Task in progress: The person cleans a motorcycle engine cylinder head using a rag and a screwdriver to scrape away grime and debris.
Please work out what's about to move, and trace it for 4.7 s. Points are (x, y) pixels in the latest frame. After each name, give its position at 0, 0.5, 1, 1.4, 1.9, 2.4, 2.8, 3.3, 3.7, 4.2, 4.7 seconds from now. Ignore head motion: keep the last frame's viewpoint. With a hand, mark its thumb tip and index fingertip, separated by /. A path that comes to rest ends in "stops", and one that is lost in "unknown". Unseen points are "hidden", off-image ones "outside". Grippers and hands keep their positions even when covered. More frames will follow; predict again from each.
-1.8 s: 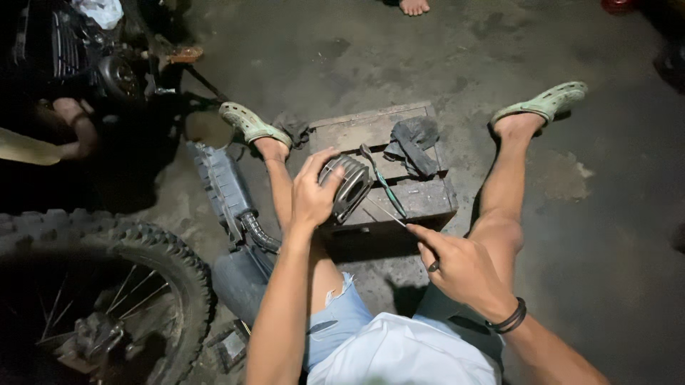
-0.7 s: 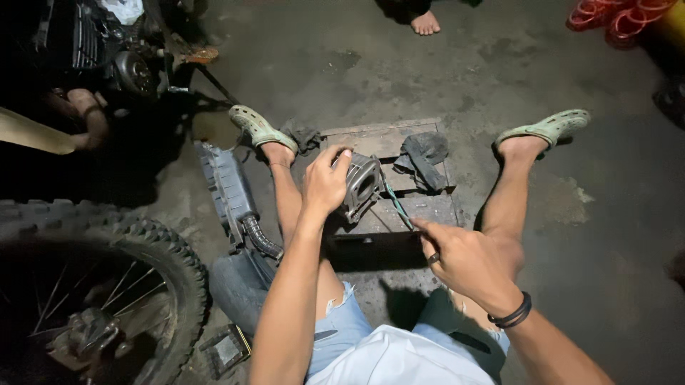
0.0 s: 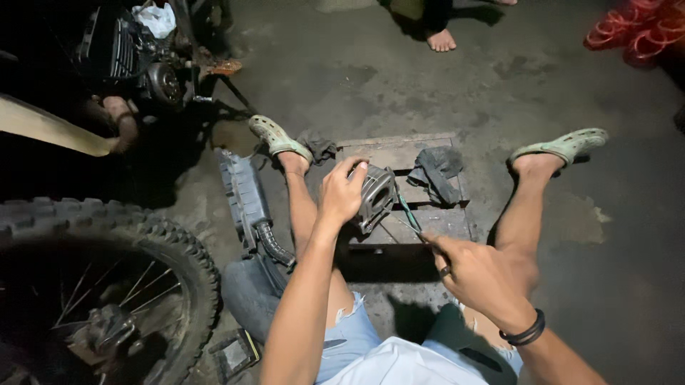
finned metal engine cylinder: (374, 198) (374, 199) (374, 204) (373, 203) (376, 210) (342, 223) (346, 219) (359, 215) stops
T-handle screwdriver: (418, 233) (423, 231) (425, 237) (459, 240) (468, 235) (459, 246) (455, 243) (448, 256) (426, 258) (409, 251) (412, 242)
left hand: (362, 165)/(367, 162) (361, 167)/(367, 164) (363, 181)/(368, 171) (366, 187)/(352, 167) (383, 223)/(363, 181) (328, 248)/(313, 208) (325, 242)/(322, 196) (349, 206)/(343, 184) stops
right hand: (444, 257)/(428, 235) (444, 253)/(429, 228) (446, 259)/(430, 230) (477, 262)/(465, 243) (481, 266)/(478, 244) (470, 272)/(467, 252) (462, 273)/(462, 244) (473, 275)/(474, 277) (448, 274)/(446, 270) (418, 264)/(433, 268) (403, 270)/(395, 237)

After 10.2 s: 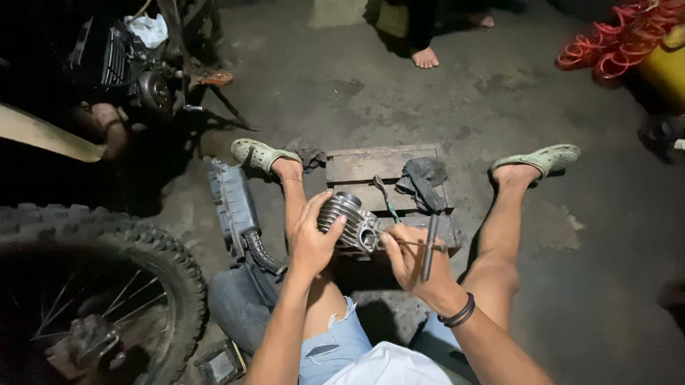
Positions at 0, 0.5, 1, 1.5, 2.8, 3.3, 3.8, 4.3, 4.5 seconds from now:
T-handle screwdriver: (416, 244) (412, 238) (407, 242) (420, 260) (423, 274) (410, 259) stops
left hand: (345, 217)/(331, 193) (341, 217)/(331, 194) (343, 218)/(333, 194) (343, 220)/(322, 193) (349, 191)/(343, 183) (341, 184)/(340, 182) stops
right hand: (385, 234)/(385, 243) (381, 238)/(386, 243) (379, 239)/(385, 244) (383, 242)/(385, 252) (390, 247)/(387, 240) (377, 230)/(375, 226) stops

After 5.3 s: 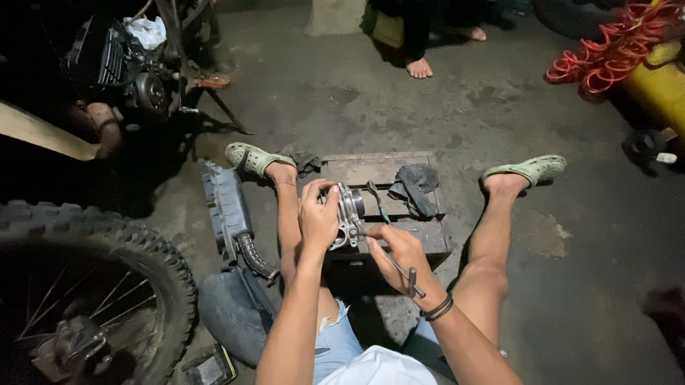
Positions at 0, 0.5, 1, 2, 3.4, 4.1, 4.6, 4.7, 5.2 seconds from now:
T-handle screwdriver: (399, 267) (401, 266) (399, 266) (398, 268) (397, 272) (396, 269) (411, 274) (409, 249) (408, 238)
right hand: (368, 240)/(363, 236) (370, 235)/(366, 234) (368, 237)/(362, 235) (370, 242)/(364, 238) (368, 243)/(364, 240) (368, 239)/(365, 243) (385, 241)/(382, 233) (399, 239)/(389, 225) (404, 232)/(395, 215)

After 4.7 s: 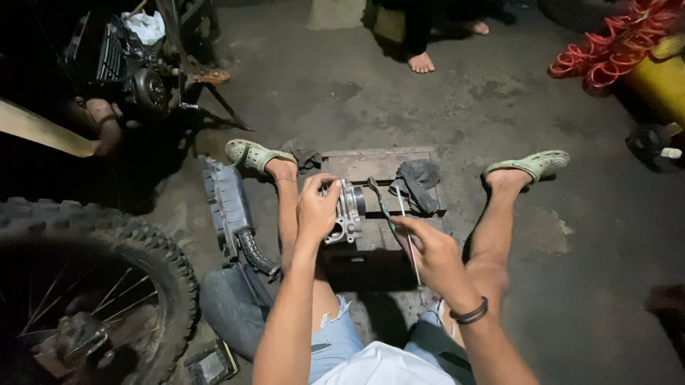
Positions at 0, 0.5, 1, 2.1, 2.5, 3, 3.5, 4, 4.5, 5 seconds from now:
T-handle screwdriver: (410, 245) (409, 234) (455, 232) (441, 239) (402, 241) (449, 251) (451, 242) stops
right hand: (399, 235)/(390, 221) (405, 228)/(395, 211) (387, 223)/(377, 219) (373, 226)/(374, 230) (397, 218)/(396, 204) (375, 229)/(375, 228) (373, 229)/(376, 232) (374, 225)/(376, 229) (371, 229)/(368, 230) (375, 227)/(376, 229)

